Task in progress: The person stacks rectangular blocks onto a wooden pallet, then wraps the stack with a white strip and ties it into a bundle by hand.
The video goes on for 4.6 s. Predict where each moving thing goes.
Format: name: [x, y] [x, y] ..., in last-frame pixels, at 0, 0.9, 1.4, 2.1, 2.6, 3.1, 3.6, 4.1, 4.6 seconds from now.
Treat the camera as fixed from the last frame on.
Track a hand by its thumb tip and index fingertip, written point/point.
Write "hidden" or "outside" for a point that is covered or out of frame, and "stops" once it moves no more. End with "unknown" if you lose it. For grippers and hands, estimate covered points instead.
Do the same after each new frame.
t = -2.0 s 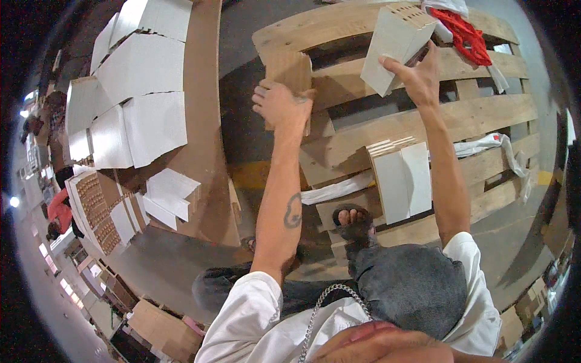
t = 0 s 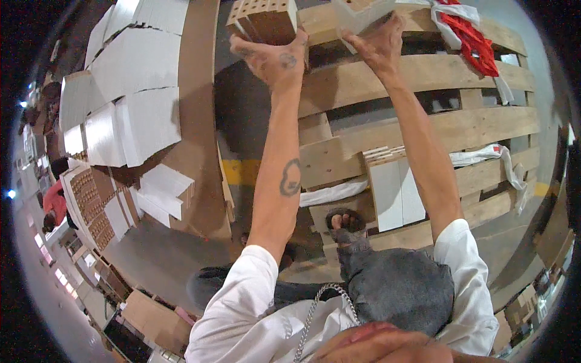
bunch of white-faced wooden blocks: [266, 25] [294, 29] [276, 70] [278, 71] [278, 66] [303, 95] [298, 114] [341, 193] [397, 204]
bunch of white-faced wooden blocks: [363, 16] [372, 22] [460, 70] [427, 60] [403, 60] [362, 86] [359, 108] [447, 181] [432, 200]
left hand: [305, 31]/[232, 36] [307, 51]/[276, 8] [312, 92]/[314, 79] [315, 86]/[317, 71] [295, 90]/[309, 52] [284, 95]/[296, 63] [298, 97]/[291, 64] [341, 180]/[343, 154] [409, 195]/[381, 165]
right hand: [355, 28]/[390, 4] [374, 41]/[404, 8] [438, 61]/[440, 50] [396, 65]/[392, 53] [383, 75]/[368, 50] [378, 100]/[383, 43] [365, 122]/[363, 49] [459, 190]/[450, 163] [434, 206]/[429, 179]

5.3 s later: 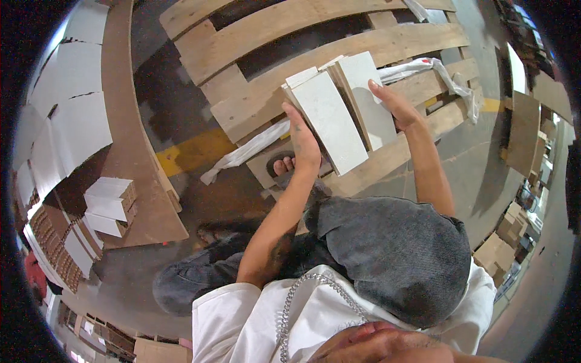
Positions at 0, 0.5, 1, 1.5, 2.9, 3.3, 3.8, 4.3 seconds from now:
bunch of white-faced wooden blocks: [325, 123] [329, 118] [322, 127] [357, 101] hidden hidden [350, 111] [350, 111]
bunch of white-faced wooden blocks: [367, 100] [368, 100] [380, 122] [377, 91] hidden hidden [383, 97] [383, 97]
bunch of white-faced wooden blocks: [107, 223] [107, 223] [107, 223] [107, 223] [135, 221] [144, 232] [116, 58] outside
bunch of white-faced wooden blocks: [111, 197] [111, 197] [111, 197] [111, 197] [139, 205] [152, 209] outside outside
left hand: [283, 105]/[306, 92] [275, 111]/[291, 101] [289, 106]/[308, 103] [324, 94]/[330, 94] [127, 221]/[138, 206] [140, 234]/[148, 211] [141, 61]/[111, 54] [199, 3]/[147, 20]
right hand: [366, 84]/[360, 90] [358, 69]/[336, 76] [363, 95]/[343, 96] [387, 77]/[371, 82] [131, 204]/[143, 192] [148, 216]/[161, 198] outside outside

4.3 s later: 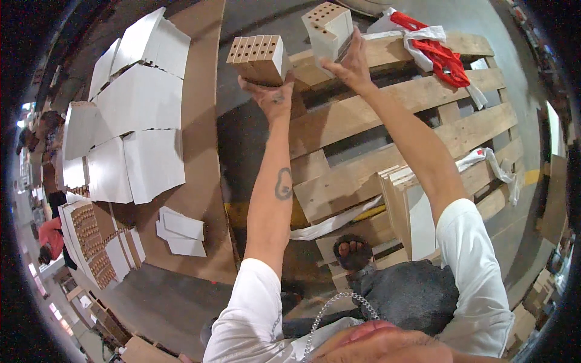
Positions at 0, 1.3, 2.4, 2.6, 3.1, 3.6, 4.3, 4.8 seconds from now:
bunch of white-faced wooden blocks: [261, 60] [251, 81] [275, 113] [273, 115] [301, 116] [309, 137] [280, 108] [265, 91]
bunch of white-faced wooden blocks: [329, 33] [387, 53] [388, 80] [401, 75] [402, 94] [399, 117] [395, 77] [395, 66]
left hand: [293, 73]/[239, 75] [251, 105]/[241, 61] [305, 118]/[303, 93] [302, 121]/[299, 92] [319, 119]/[280, 81] [331, 133]/[286, 111] [305, 110]/[239, 112] [274, 116]/[242, 76]
right hand: [319, 60]/[356, 23] [398, 78]/[389, 27] [367, 102]/[366, 98] [375, 106]/[370, 97] [396, 98]/[402, 54] [393, 127]/[408, 84] [386, 77]/[416, 44] [390, 89]/[394, 37]

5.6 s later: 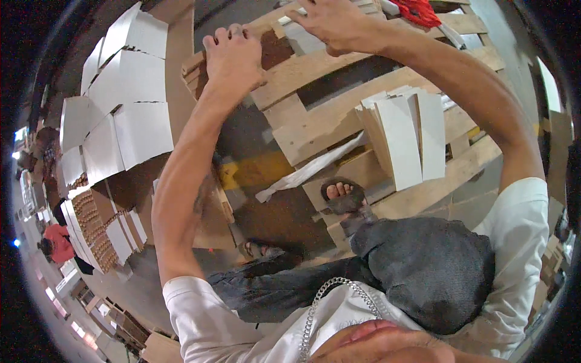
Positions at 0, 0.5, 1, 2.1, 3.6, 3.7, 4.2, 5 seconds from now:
bunch of white-faced wooden blocks: [399, 143] [399, 143] [399, 143] [399, 143] [410, 144] [405, 146] [382, 150] [385, 156]
bunch of white-faced wooden blocks: [431, 136] [431, 136] [431, 136] [431, 136] [429, 135] [429, 135] [418, 130] [419, 132]
bunch of white-faced wooden blocks: [231, 60] [279, 135] [361, 157] [361, 145] hidden hidden hidden hidden
bunch of white-faced wooden blocks: [318, 27] [473, 103] [450, 121] [468, 137] [375, 153] [369, 154] [360, 160] [360, 166]
left hand: [256, 70]/[246, 34] [285, 140]/[281, 109] [371, 163]/[350, 136] [356, 136]/[340, 131] [330, 130]/[339, 130] [316, 91]/[321, 89] [406, 84]/[398, 102] [402, 86]/[393, 101]
right hand: [325, 41]/[297, 13] [485, 97]/[476, 75] [452, 111]/[441, 100] [486, 133]/[471, 114] [450, 106]/[426, 107] [462, 141]/[443, 136] [443, 160]/[420, 145] [435, 160]/[413, 152]

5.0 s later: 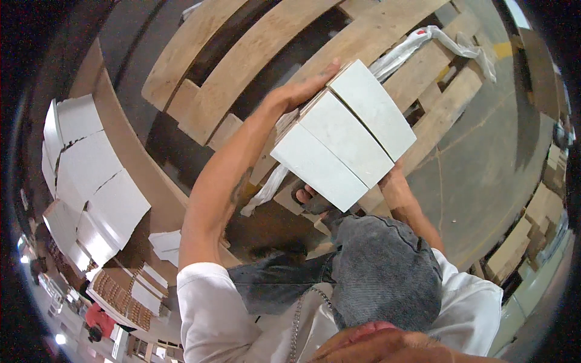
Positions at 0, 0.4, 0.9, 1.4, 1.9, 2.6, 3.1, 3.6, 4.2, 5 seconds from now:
bunch of white-faced wooden blocks: [347, 138] [356, 137] [360, 133] [363, 121] [362, 125] [366, 114] [340, 137] stops
bunch of white-faced wooden blocks: [374, 109] [380, 108] [383, 107] [385, 100] [383, 105] [387, 90] [375, 110] stops
bunch of white-faced wooden blocks: hidden hidden hidden [321, 152] [318, 136] hidden hidden hidden hidden hidden
bunch of white-faced wooden blocks: [319, 167] [323, 167] [325, 162] [327, 154] [328, 156] [345, 140] [312, 165] stops
bunch of white-faced wooden blocks: [169, 253] [169, 253] [169, 253] [169, 253] [169, 253] [169, 253] [169, 253] [169, 253] [174, 256] [178, 277]
bunch of white-faced wooden blocks: [165, 240] [165, 240] [165, 240] [165, 240] [165, 240] [165, 240] [165, 240] [165, 240] [170, 238] [171, 260]
left hand: [338, 64]/[338, 76] [330, 63]/[335, 76] [313, 91]/[318, 100] [281, 86]/[292, 75] [304, 148]/[309, 138] [341, 107]/[323, 102] [303, 110]/[280, 113] [185, 263]/[192, 254] [173, 250]/[178, 241] [185, 259]/[179, 256]
right hand: [404, 127]/[377, 124] [395, 135]/[371, 134] [368, 148]/[348, 149] [378, 150]/[364, 151] unknown

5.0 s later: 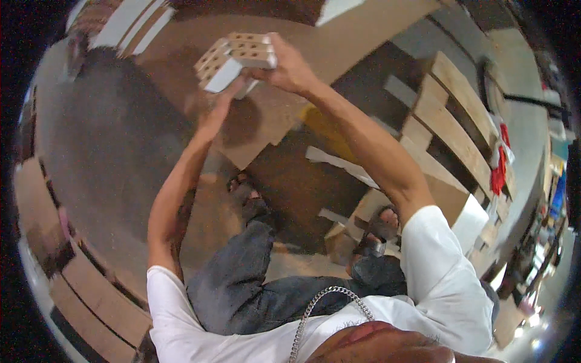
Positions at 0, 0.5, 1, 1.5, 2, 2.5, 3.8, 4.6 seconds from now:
bunch of white-faced wooden blocks: [218, 69] [310, 49] [479, 60] [467, 70] [470, 59] hidden [497, 120] [464, 221]
bunch of white-faced wooden blocks: [252, 54] [476, 88] [485, 111] [490, 120] [503, 128] [496, 117] [522, 203] [474, 236]
left hand: [240, 80]/[231, 68] [332, 58]/[317, 35] [500, 70]/[490, 44] [460, 81]/[460, 64] [484, 60]/[483, 55] [492, 88]/[487, 80] [504, 144]/[492, 126] [468, 233]/[453, 216]
right hand: [248, 72]/[259, 45] [465, 83]/[467, 54] [491, 112]/[499, 113] [484, 114]/[490, 118] [515, 132]/[515, 134] [492, 114]/[494, 116] [528, 188]/[518, 175] [482, 218]/[473, 216]

